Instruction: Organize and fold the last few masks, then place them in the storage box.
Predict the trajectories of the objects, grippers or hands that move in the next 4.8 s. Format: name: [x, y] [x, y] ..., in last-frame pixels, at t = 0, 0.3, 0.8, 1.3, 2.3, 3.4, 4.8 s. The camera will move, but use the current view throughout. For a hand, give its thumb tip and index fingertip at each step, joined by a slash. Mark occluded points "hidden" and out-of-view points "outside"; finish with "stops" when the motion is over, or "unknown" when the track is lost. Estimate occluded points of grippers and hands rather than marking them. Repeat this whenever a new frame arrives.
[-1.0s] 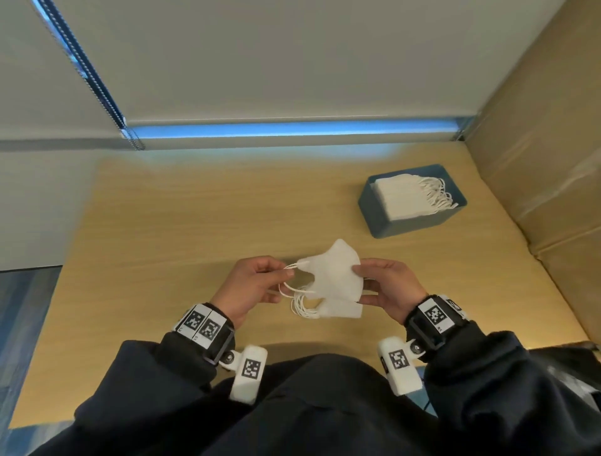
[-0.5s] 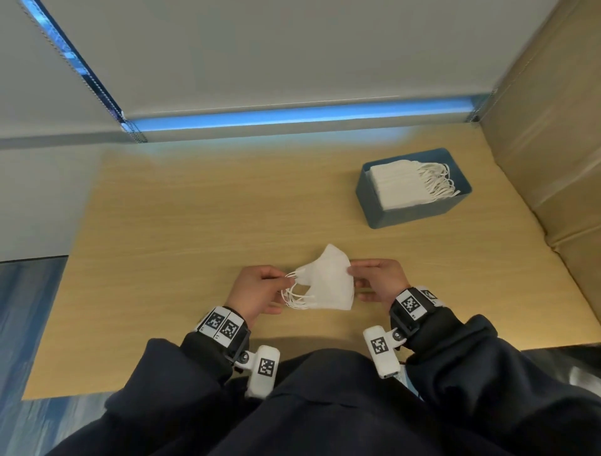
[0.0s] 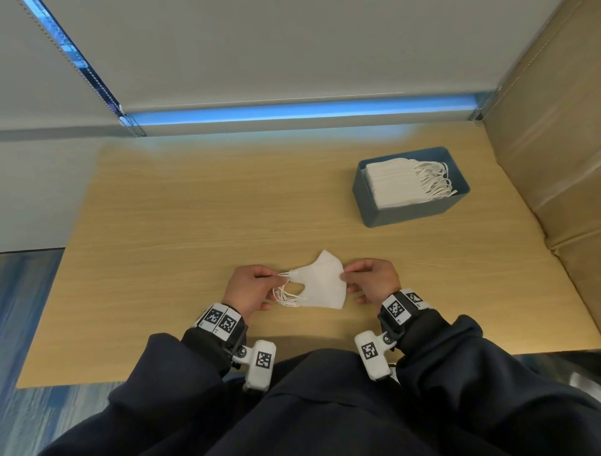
small bunch of white face masks: [318, 282] [319, 282] [325, 280] [324, 266] [426, 186] [455, 175] [298, 192]
blue storage box of masks: [409, 187] [409, 187] [409, 187] [409, 187] [409, 187] [409, 187] [256, 202]
left hand: [286, 279]/[280, 280] [286, 279]/[280, 277] [320, 294]/[308, 259] [307, 272]/[304, 264] [403, 192]/[408, 184] [441, 174]/[440, 176] [223, 208]/[226, 197]
right hand: [340, 277]/[345, 272] [341, 279]/[347, 275] [328, 286]/[338, 258] [330, 276]/[323, 253] [437, 181]/[430, 183] [462, 172]/[462, 163] [295, 201]/[299, 184]

